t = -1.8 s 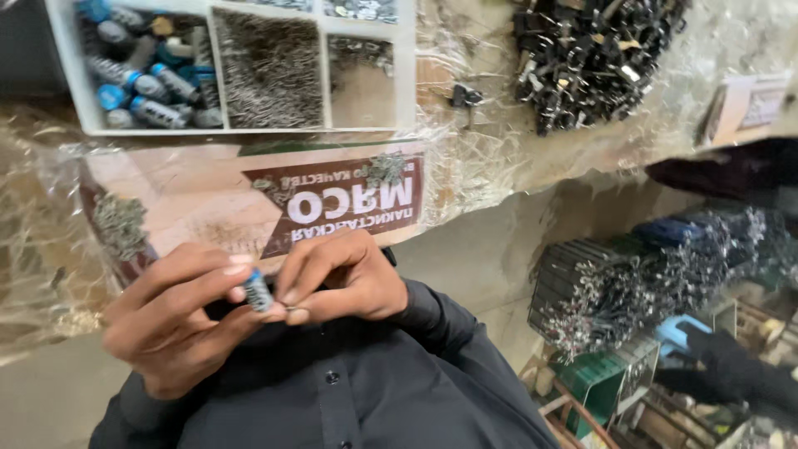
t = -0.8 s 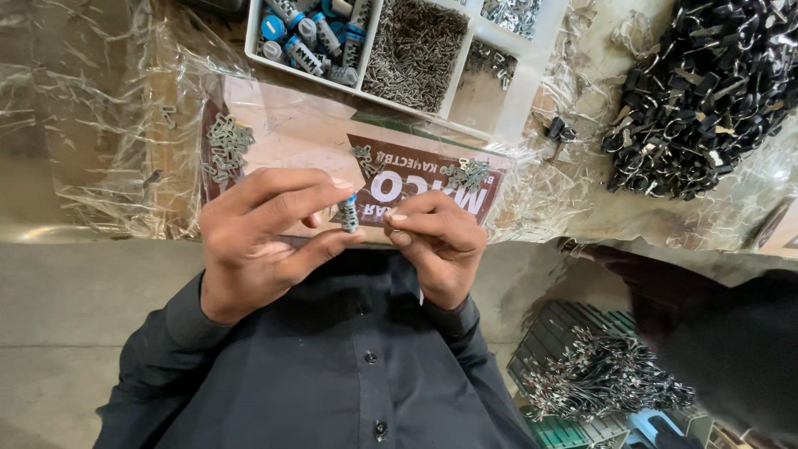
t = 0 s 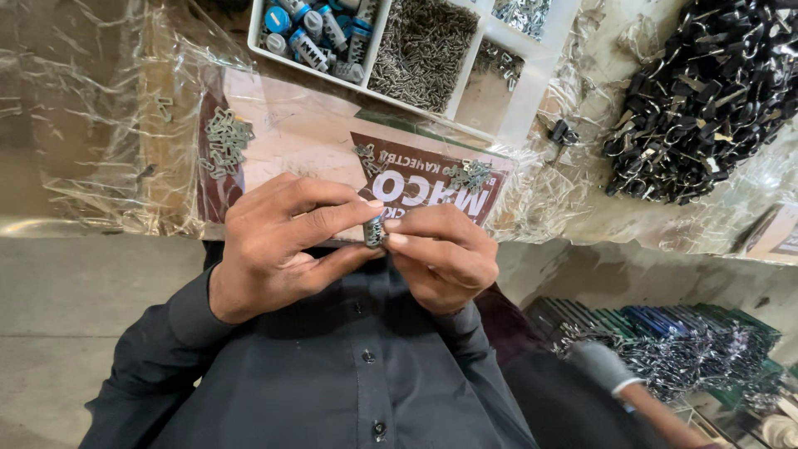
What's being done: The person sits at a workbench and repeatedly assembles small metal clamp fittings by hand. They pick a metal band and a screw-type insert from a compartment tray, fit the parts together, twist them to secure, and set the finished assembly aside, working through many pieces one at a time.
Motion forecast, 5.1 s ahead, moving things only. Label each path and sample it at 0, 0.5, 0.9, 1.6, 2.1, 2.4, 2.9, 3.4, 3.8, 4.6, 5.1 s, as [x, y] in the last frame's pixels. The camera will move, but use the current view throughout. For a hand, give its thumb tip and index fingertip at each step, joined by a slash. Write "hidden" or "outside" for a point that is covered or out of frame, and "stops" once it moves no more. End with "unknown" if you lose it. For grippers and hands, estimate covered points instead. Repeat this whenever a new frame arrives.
grey lock cylinder with blue cap: [374, 229] [377, 230] [387, 256] [391, 246] [400, 248] [410, 252] [417, 244] [411, 242] [422, 248] [431, 182] [455, 174]
black-headed keys on a ring: [561, 131] [561, 131] [561, 131] [561, 131] [561, 131] [561, 131] [561, 131] [561, 131] [561, 131] [558, 120] [539, 157]
left hand: [372, 246]/[371, 204] [372, 244]/[376, 206] [378, 268]/[387, 233] [393, 265]/[394, 228] [398, 265]/[404, 228] [405, 266]/[413, 232] [407, 264]/[419, 224] [406, 260]/[413, 222] [403, 261]/[426, 230] [416, 202]/[431, 172] [437, 197]/[449, 162]
right hand: [387, 242]/[397, 234] [386, 233]/[391, 231] [397, 258]/[400, 231] [404, 251]/[427, 225] [401, 250]/[444, 211] [408, 254]/[422, 223] [429, 257]/[448, 252] [420, 241]/[459, 232] [437, 250]/[454, 217] [550, 117]/[566, 112] [548, 158]/[563, 147]

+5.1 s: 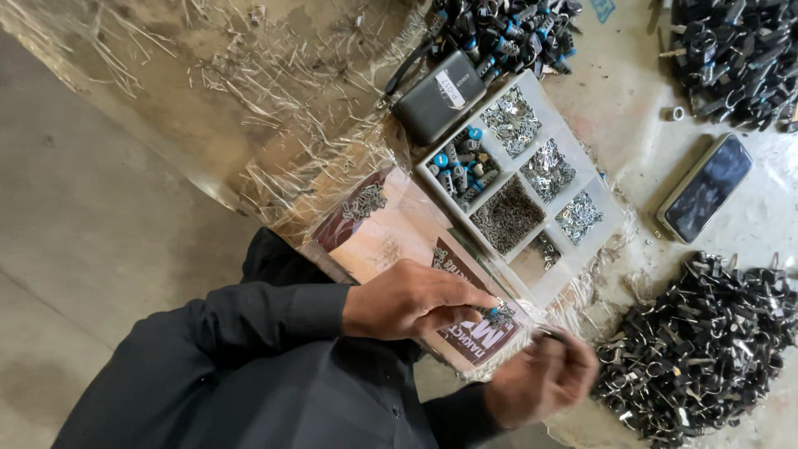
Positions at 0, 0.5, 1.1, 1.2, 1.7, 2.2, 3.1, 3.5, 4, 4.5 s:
grey lock cylinder with blue cap: [491, 314] [476, 307] [449, 297] [443, 300] hidden hidden hidden hidden hidden hidden
black-headed keys on a ring: [551, 337] [515, 324] [490, 311] [484, 315] hidden hidden hidden hidden hidden hidden
black-headed keys on a ring: hidden hidden hidden hidden hidden hidden [395, 279] [542, 366] [549, 337] [549, 337]
left hand: [469, 325]/[492, 303] [460, 316]/[478, 296] [439, 307]/[449, 276] [430, 309]/[446, 283] [385, 278]/[386, 246] [348, 247]/[350, 214] [384, 235]/[390, 220] [374, 247]/[375, 234] [391, 205]/[399, 194] [443, 183]/[449, 172]
right hand: [554, 344]/[568, 341] [506, 328]/[526, 323] [459, 316]/[478, 305] [453, 314]/[466, 305] [612, 256]/[642, 233] [692, 270]/[743, 272] [430, 350]/[446, 331] [534, 348]/[542, 342] [544, 356]/[565, 355] [437, 337]/[455, 333]

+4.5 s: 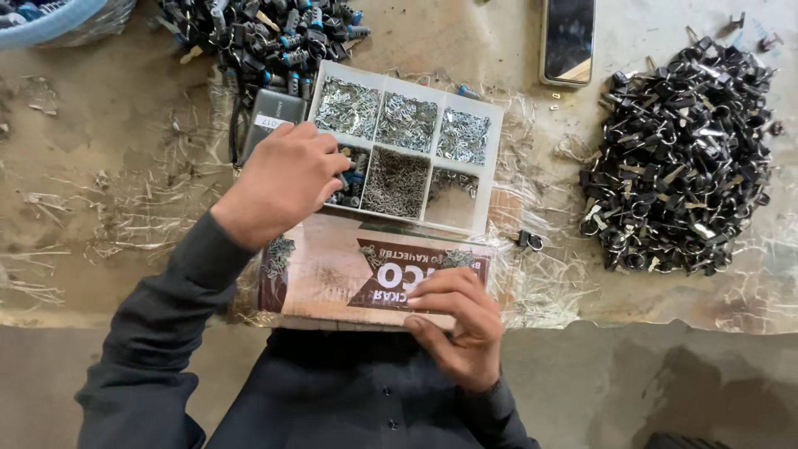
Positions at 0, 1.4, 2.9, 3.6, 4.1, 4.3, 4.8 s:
grey lock cylinder with blue cap: hidden [384, 192] [401, 195] [388, 179] [391, 177] [393, 180] [392, 184]
left hand: [338, 188]/[337, 176] [394, 214]/[383, 176] [392, 211]/[396, 178] [388, 192]/[385, 157] [389, 190]/[385, 158] [391, 190]/[386, 159] [389, 195]/[391, 162]
right hand: [409, 315]/[419, 301] [429, 199]/[440, 182] [411, 200]/[415, 186] [407, 171]/[413, 159] [414, 177]/[412, 175] [412, 178]/[408, 182] [408, 176]/[407, 179]

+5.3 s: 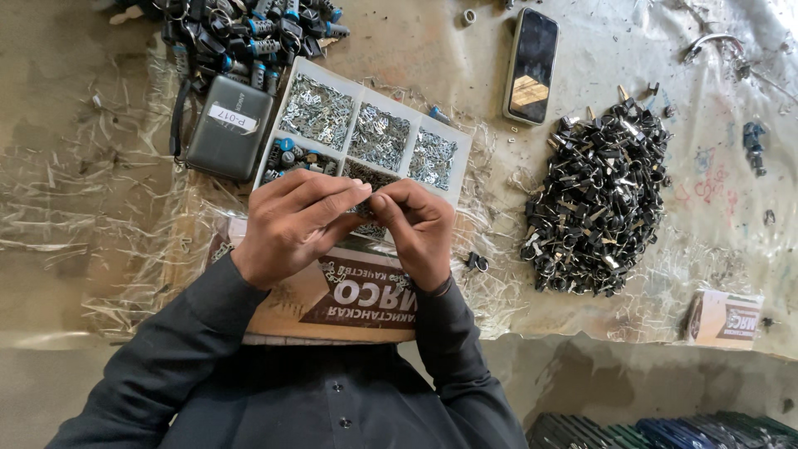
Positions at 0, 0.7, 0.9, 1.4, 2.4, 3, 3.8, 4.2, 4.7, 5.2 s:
grey lock cylinder with blue cap: [363, 207] [357, 198] [360, 204] hidden hidden [359, 210] [332, 223] [343, 215] [354, 213] [355, 206]
left hand: [356, 216]/[364, 187] [357, 214]/[360, 180] [358, 213]/[363, 181] [354, 213]/[362, 183] [356, 210]/[360, 185] [356, 215]/[359, 186] [343, 221]/[347, 196] [345, 219]/[350, 195] [350, 217]/[358, 191] [352, 214]/[353, 185]
right hand: [377, 200]/[374, 205] [386, 187]/[391, 184] [376, 198]/[379, 196] [374, 202]/[376, 195] [376, 201]/[377, 198] [379, 206]/[375, 203] [347, 225]/[354, 212] [353, 225]/[358, 210] [359, 216]/[368, 206] [379, 208]/[376, 209]

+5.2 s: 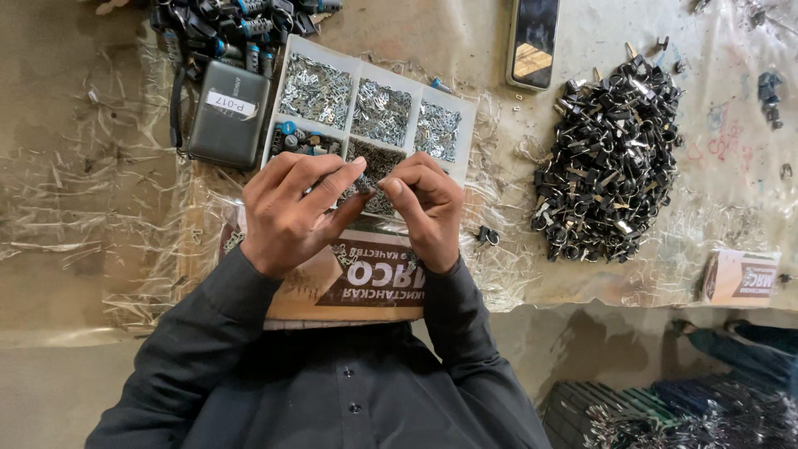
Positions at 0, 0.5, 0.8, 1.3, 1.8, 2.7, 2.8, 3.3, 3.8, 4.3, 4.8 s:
grey lock cylinder with blue cap: [363, 182] [361, 186] [363, 189] [369, 189] [363, 198] [349, 202] [350, 199] [355, 192] [354, 188] stops
left hand: [360, 191]/[360, 160] [356, 192]/[362, 162] [352, 197]/[365, 167] [369, 200]/[366, 171] [373, 206]/[371, 177] [358, 214]/[346, 184] [356, 212]/[343, 184] [361, 208]/[350, 178] [361, 204]/[349, 172] [362, 203]/[355, 166] [362, 200]/[356, 168]
right hand: [388, 184]/[384, 185] [375, 195]/[373, 184] [368, 196]/[373, 190] [382, 180]/[375, 177] [389, 191]/[392, 168] outside outside outside [460, 238]/[463, 190] [380, 174]/[391, 151] [391, 177]/[396, 167]

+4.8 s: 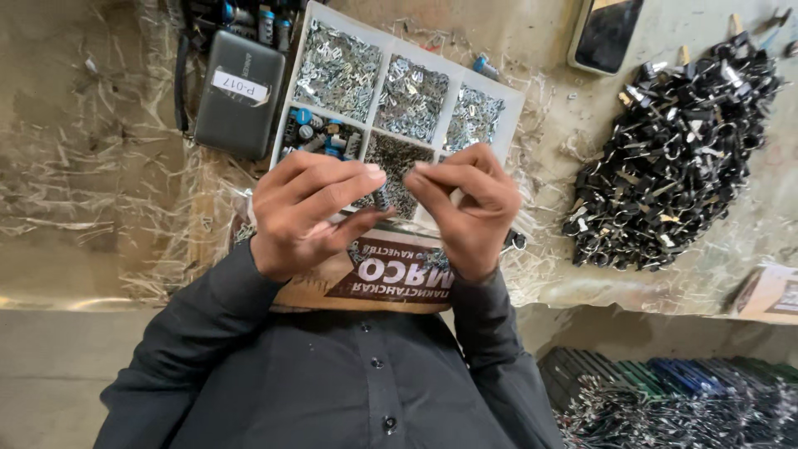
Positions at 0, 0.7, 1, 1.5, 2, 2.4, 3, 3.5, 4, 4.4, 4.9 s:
grey lock cylinder with blue cap: [379, 195] [382, 192] [371, 217] [370, 291] [341, 381] [387, 380] [402, 352] [396, 342] stops
left hand: [380, 204]/[375, 176] [377, 200]/[378, 171] [368, 219]/[371, 201] [376, 304]/[369, 273] [347, 400]/[343, 369] [388, 386]/[390, 364] [398, 362]/[401, 337] [394, 354]/[393, 325] [385, 363]/[393, 330] [390, 365]/[393, 333] [387, 349]/[395, 330]
right hand: [414, 179]/[421, 168] [401, 201]/[401, 191] [402, 218]/[411, 197] [462, 287]/[471, 274] [385, 327]/[445, 277] [408, 333]/[419, 327] [413, 348]/[422, 348] [406, 348]/[411, 344] [403, 363]/[404, 358] [407, 352]/[412, 348] [401, 337]/[409, 336]

